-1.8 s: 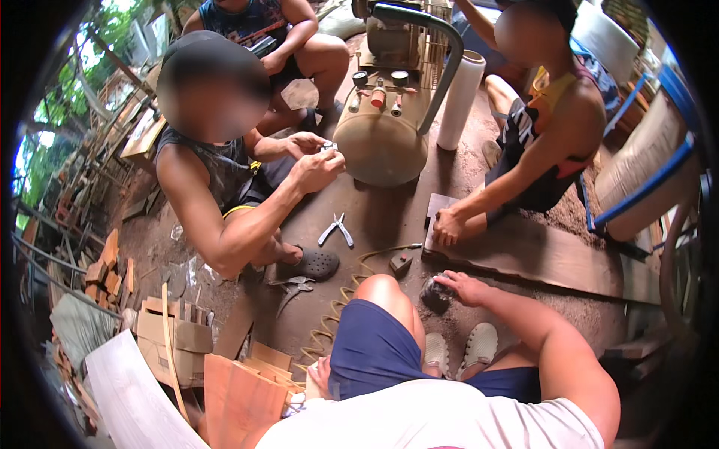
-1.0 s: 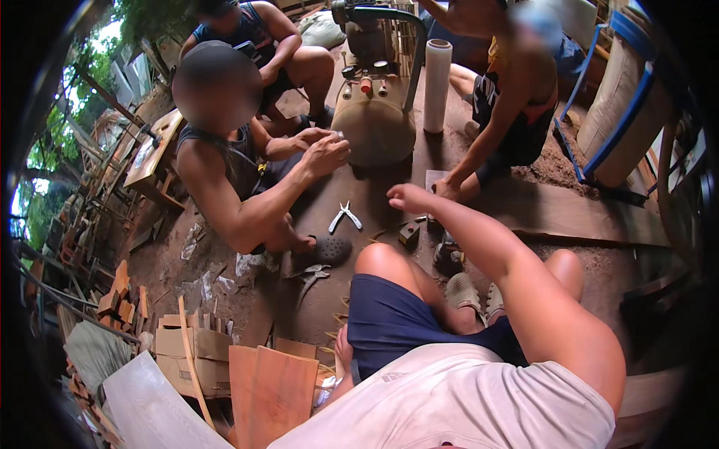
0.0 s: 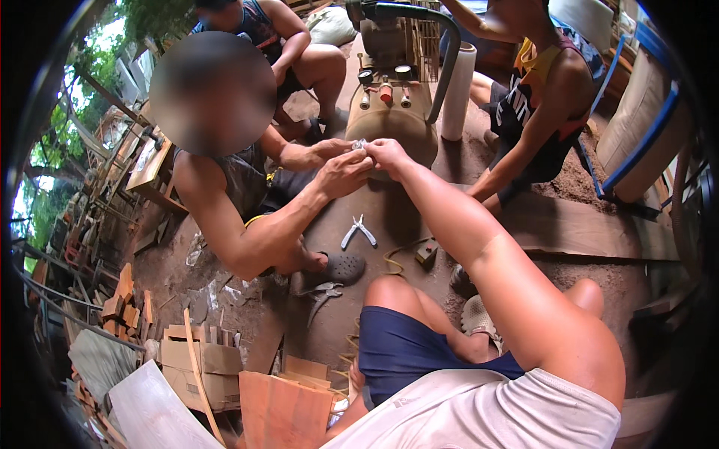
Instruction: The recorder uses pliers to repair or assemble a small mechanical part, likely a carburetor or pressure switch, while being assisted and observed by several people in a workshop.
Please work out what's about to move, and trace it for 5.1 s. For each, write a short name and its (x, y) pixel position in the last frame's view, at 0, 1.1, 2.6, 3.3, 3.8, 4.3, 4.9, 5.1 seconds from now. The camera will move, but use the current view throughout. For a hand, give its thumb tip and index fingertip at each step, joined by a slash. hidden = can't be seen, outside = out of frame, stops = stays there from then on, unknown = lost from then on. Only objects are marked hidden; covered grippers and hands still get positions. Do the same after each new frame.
small square metal valve flange: (359, 146) (388, 191) (486, 279) (479, 276) (480, 278) (480, 279) (462, 293) (467, 291)
left hand: (358, 356)/(351, 346) (347, 313)/(343, 303) (494, 290)/(502, 257) (492, 290)/(489, 257) (486, 285)/(495, 259) (485, 273)/(489, 265) (465, 268)/(473, 279) (471, 267)/(476, 281)
right hand: (363, 146)/(363, 154) (400, 194)/(400, 200) (516, 286)/(514, 277) (511, 277)/(502, 275) (521, 274)/(513, 276) (517, 295)/(517, 288) (513, 304)/(514, 294) (512, 305)/(513, 295)

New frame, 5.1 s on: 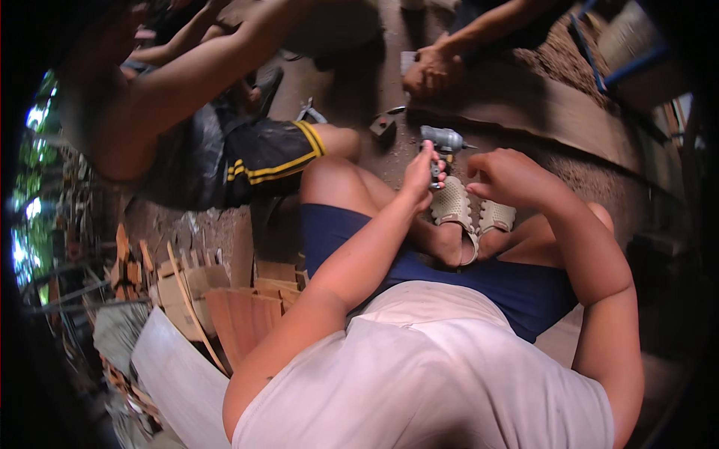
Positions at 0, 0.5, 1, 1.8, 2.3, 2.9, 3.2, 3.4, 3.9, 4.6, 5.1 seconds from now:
small square metal valve flange: (434, 172) hidden hidden hidden (384, 128) (391, 142) (397, 141) (401, 136) (397, 138) (413, 146) (420, 156)
silver multi-tool pliers: (309, 113) (309, 113) (309, 113) (353, 105) (424, 97) (471, 158) (457, 176) (459, 177) (457, 175) (466, 183) (468, 186)
left hand: (426, 142)/(436, 159) (429, 121)/(431, 134) (342, 98)/(341, 101) (340, 104)/(337, 105) (403, 130)/(399, 121) (370, 115)/(393, 124) (365, 116)/(396, 121) (369, 115)/(402, 121) (368, 122)/(400, 122) (399, 125)/(420, 140) (410, 129)/(426, 149)
right hand: (474, 192)/(477, 179) (462, 175)/(464, 159) (523, 183)/(519, 166) (531, 172)/(521, 153) (450, 117)/(459, 87) (464, 154)/(447, 160) (448, 173)/(429, 185) (448, 174)/(431, 186) (448, 172)/(431, 187) (439, 172)/(432, 190) (437, 180)/(444, 185)

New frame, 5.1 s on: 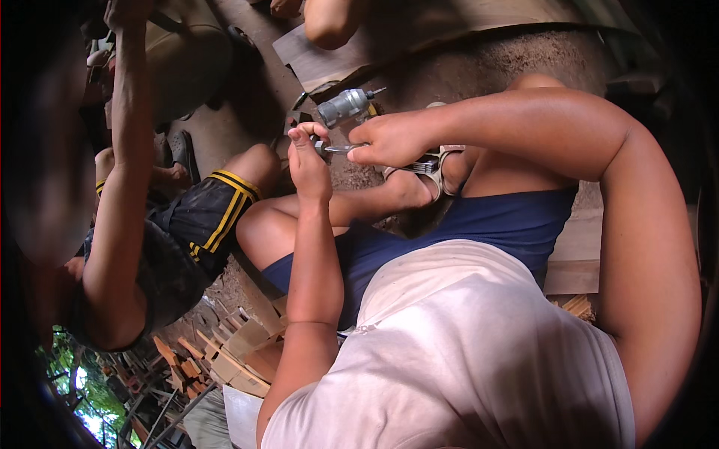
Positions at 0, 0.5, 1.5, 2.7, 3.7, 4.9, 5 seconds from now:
small square metal valve flange: (320, 146) (306, 147) (314, 141) (310, 142) (310, 144) (362, 173) (372, 176)
silver multi-tool pliers: (376, 152) (382, 139) (378, 131) (372, 141) (376, 140) (393, 101) (396, 100)
left hand: (290, 130)/(324, 134) (264, 137)/(303, 129) (287, 131)/(304, 110) (264, 137)/(318, 117) (262, 141)/(319, 118) (297, 147)/(376, 147) (305, 148)/(390, 152)
right hand: (349, 160)/(365, 156) (376, 159)/(367, 143) (407, 145)/(364, 136) (393, 152)/(384, 162) (405, 147)/(378, 159) (432, 110)/(386, 116) (432, 110)/(386, 116)

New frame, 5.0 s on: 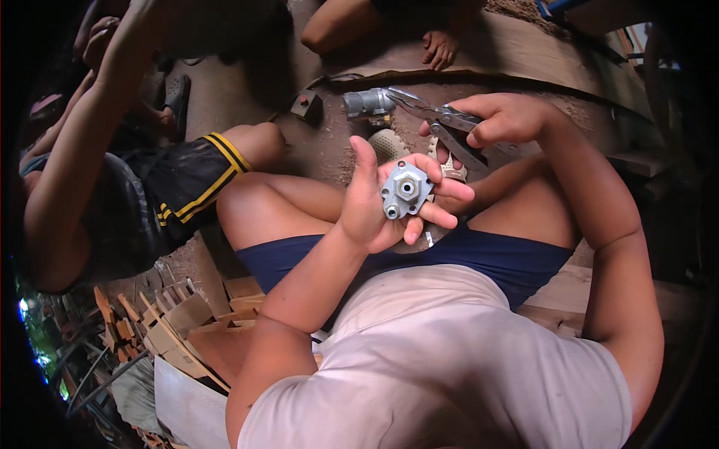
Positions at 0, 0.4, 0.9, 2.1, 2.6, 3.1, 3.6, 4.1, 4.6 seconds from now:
small square metal valve flange: (406, 189) (416, 191) (398, 171) (341, 145) (334, 144) (333, 143) (333, 144) (342, 143) (347, 140)
silver multi-tool pliers: (444, 121) (448, 122) (447, 123) (414, 168) (411, 170) (408, 172) (405, 172) (408, 167) (405, 159)
left hand: (341, 136)/(433, 171) (351, 144)/(447, 176) (344, 130)/(424, 152) (339, 181)/(341, 115) (330, 173)/(333, 115) (326, 167)/(333, 119) (317, 158)/(337, 123) (326, 145)/(345, 121) (317, 131)/(348, 114)
right hand: (475, 144)/(428, 132) (477, 146)/(429, 133) (474, 145)/(430, 133) (455, 188)/(402, 188) (437, 190)/(402, 193) (421, 191)/(415, 200) (416, 194)/(414, 201) (417, 186)/(416, 190) (424, 179)/(411, 169)

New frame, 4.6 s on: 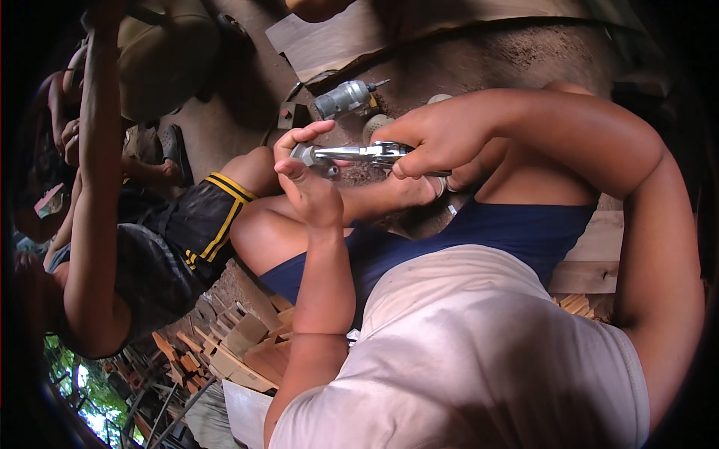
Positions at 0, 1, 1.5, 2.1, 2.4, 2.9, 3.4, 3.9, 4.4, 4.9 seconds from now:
small square metal valve flange: (311, 158) (313, 168) (299, 157) (305, 155) (309, 155) (307, 153) (321, 160) (363, 173) (361, 172) (384, 161)
silver multi-tool pliers: (380, 155) (396, 155) (391, 141) (390, 139) (393, 140) (397, 134) (383, 131) (370, 113) (386, 116) (398, 110)
left hand: (274, 165)/(309, 129) (256, 164)/(309, 139) (303, 156)/(302, 115) (263, 153)/(299, 117) (278, 152)/(301, 116) (299, 162)/(299, 120) (366, 156)/(281, 134) (402, 173)/(337, 133) (414, 194)/(331, 136) (426, 185)/(362, 122)
right hand: (403, 172)/(391, 162) (428, 170)/(402, 168) (424, 158)/(398, 156) (422, 156)/(389, 151) (421, 157)/(395, 154) (424, 152)/(400, 149) (400, 148)/(391, 147) (378, 160)/(358, 130) (393, 164)/(373, 143) (399, 152)/(389, 131)

